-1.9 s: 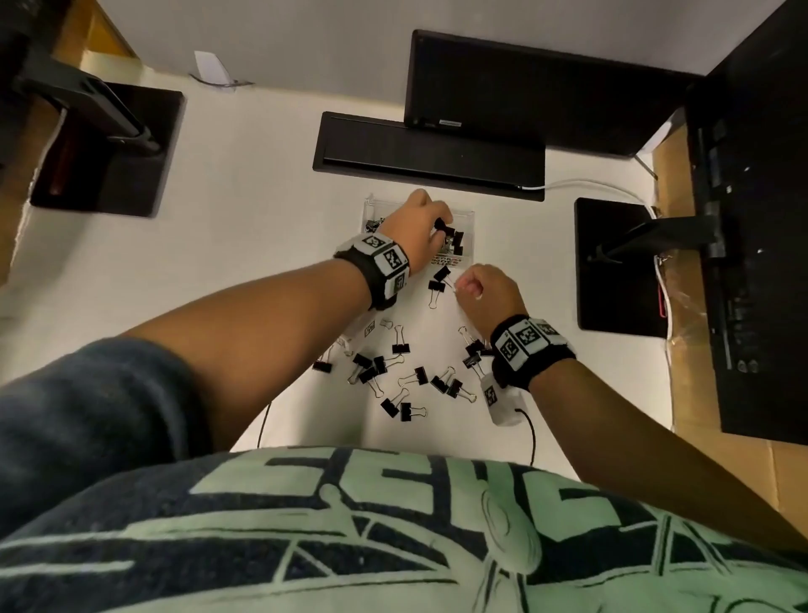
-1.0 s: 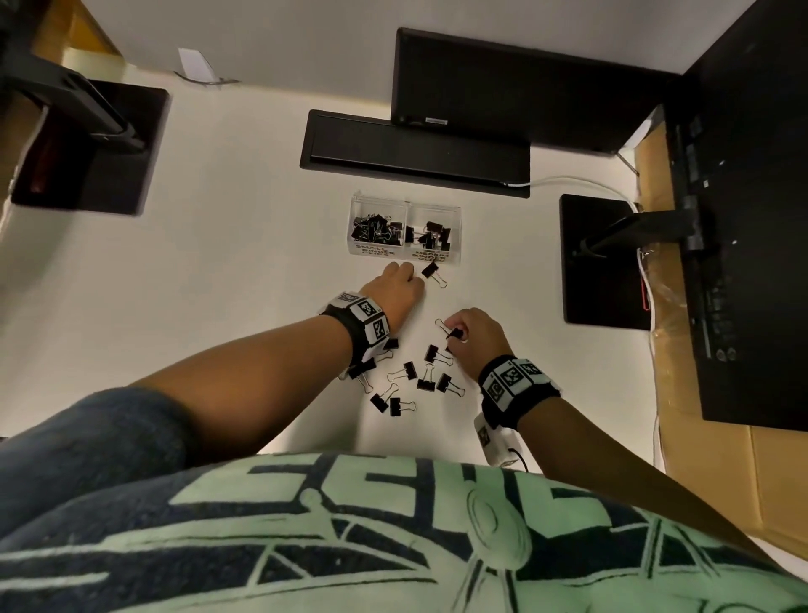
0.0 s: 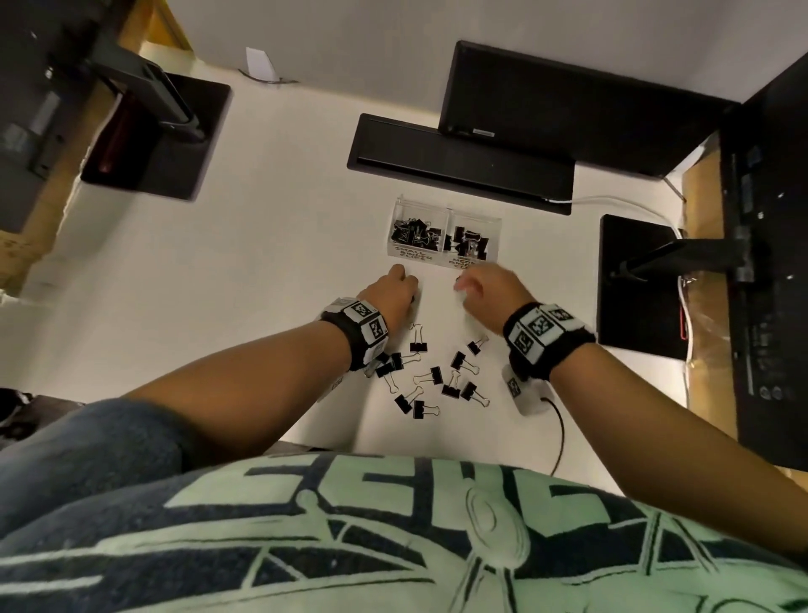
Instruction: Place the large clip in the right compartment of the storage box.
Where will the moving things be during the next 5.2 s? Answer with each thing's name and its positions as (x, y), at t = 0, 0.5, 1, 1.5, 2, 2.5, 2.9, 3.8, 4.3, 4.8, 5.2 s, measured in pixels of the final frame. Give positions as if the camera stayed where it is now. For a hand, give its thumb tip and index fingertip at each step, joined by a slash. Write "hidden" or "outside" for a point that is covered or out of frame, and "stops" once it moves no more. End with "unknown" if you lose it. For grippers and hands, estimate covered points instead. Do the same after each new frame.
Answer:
black binder clip: (464, 279) (464, 279) (464, 279) (464, 279) (464, 279) (464, 279) (464, 279) (464, 279) (464, 279) (468, 310) (487, 326)
black binder clip: (413, 296) (470, 241) hidden hidden hidden hidden hidden hidden hidden hidden hidden
small black binder clip: (473, 348) (472, 346) (467, 288) (422, 230) hidden hidden hidden hidden hidden hidden hidden
black binder clip: (418, 346) (418, 346) (418, 346) (418, 346) (412, 346) (406, 345) (411, 351) (477, 236) hidden hidden hidden
black binder clip: hidden hidden hidden (384, 318) (372, 292) (371, 314) (370, 330) (411, 279) (470, 226) hidden hidden
left hand: (406, 304)/(406, 293) (462, 244)/(475, 234) (425, 290)/(434, 279) (381, 326)/(391, 309) (377, 298)/(385, 295) (357, 331)/(364, 325) (358, 326)/(366, 321) (406, 280)/(418, 280) (464, 220)/(473, 215) (458, 278)/(464, 271) (441, 376)/(448, 361)
right hand: (471, 289)/(456, 286) (470, 352)/(474, 342) (463, 293)/(468, 288) (415, 229)/(421, 222) (409, 345)/(407, 334) (399, 349)/(399, 354) (398, 358)/(401, 351) (489, 235)/(478, 228) (472, 310)/(469, 300) (471, 319)/(474, 298) (490, 334)/(480, 313)

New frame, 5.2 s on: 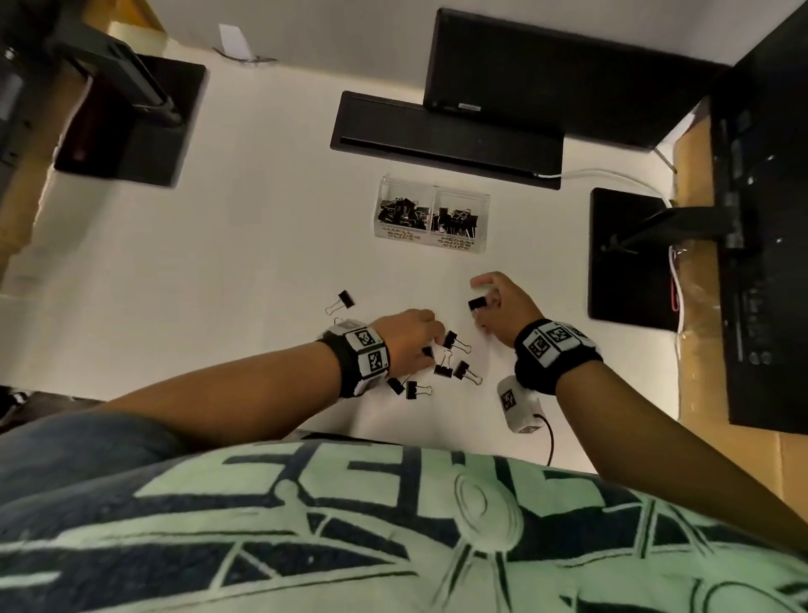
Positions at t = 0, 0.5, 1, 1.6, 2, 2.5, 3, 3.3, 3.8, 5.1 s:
black binder clip: (443, 370) (443, 370) (443, 370) (443, 370) (443, 370) (443, 370) (443, 370) (443, 370) (439, 353) hidden
black binder clip: (461, 369) (463, 369) (467, 301) (472, 217) (461, 209) hidden hidden hidden hidden hidden
black binder clip: (395, 386) (395, 386) (395, 386) (395, 386) (395, 386) (395, 386) (395, 386) (395, 387) (392, 360) hidden
black binder clip: (412, 389) (412, 389) (416, 360) (422, 323) (425, 220) (464, 203) hidden hidden hidden hidden
black binder clip: (331, 341) (331, 341) (331, 341) (331, 341) (331, 341) (331, 341) (331, 341) (331, 341) (331, 341) (376, 354)
black binder clip: (346, 300) (346, 300) (346, 300) (346, 300) (346, 300) (346, 300) (346, 300) (346, 300) (346, 300) (353, 316)
left hand: (433, 356)/(440, 341) (426, 353)/(434, 340) (426, 383)/(423, 364) (424, 309)/(414, 312) (433, 219)/(433, 222) (462, 202)/(471, 200) (425, 280)/(441, 261) (396, 397)/(410, 379) (381, 371)/(389, 356) (353, 321)/(354, 309)
right hand: (481, 312)/(471, 292) (453, 377)/(463, 358) (463, 325)/(465, 328) (475, 200)/(467, 207) (472, 206)/(461, 195) (460, 330)/(443, 318) (457, 335)/(449, 333) (445, 341)/(446, 347) (435, 358)/(434, 349) (370, 361)/(371, 343)

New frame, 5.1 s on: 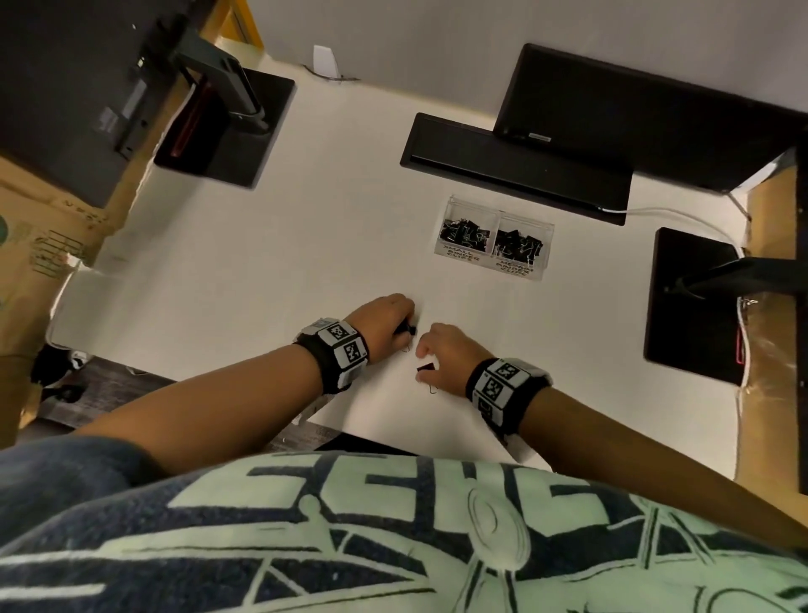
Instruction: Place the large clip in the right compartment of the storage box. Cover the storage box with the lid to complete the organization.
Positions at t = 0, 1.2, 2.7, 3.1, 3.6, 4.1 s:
black binder clip: (425, 368) (421, 308) (538, 240) (533, 235) hidden hidden
black binder clip: (407, 327) (389, 347) (523, 236) hidden hidden hidden
clear plastic box lid: hidden hidden hidden hidden (487, 174) (479, 215)
left hand: (407, 332)/(408, 321) (395, 352)/(384, 335) (528, 246)/(533, 223) (468, 197)/(469, 184) (453, 179)/(455, 177) (461, 169)/(467, 191)
right hand: (418, 374)/(420, 357) (415, 318)/(422, 304) (532, 242)/(532, 229) (529, 229)/(520, 229) (571, 210)/(561, 209) (572, 215)/(565, 213)

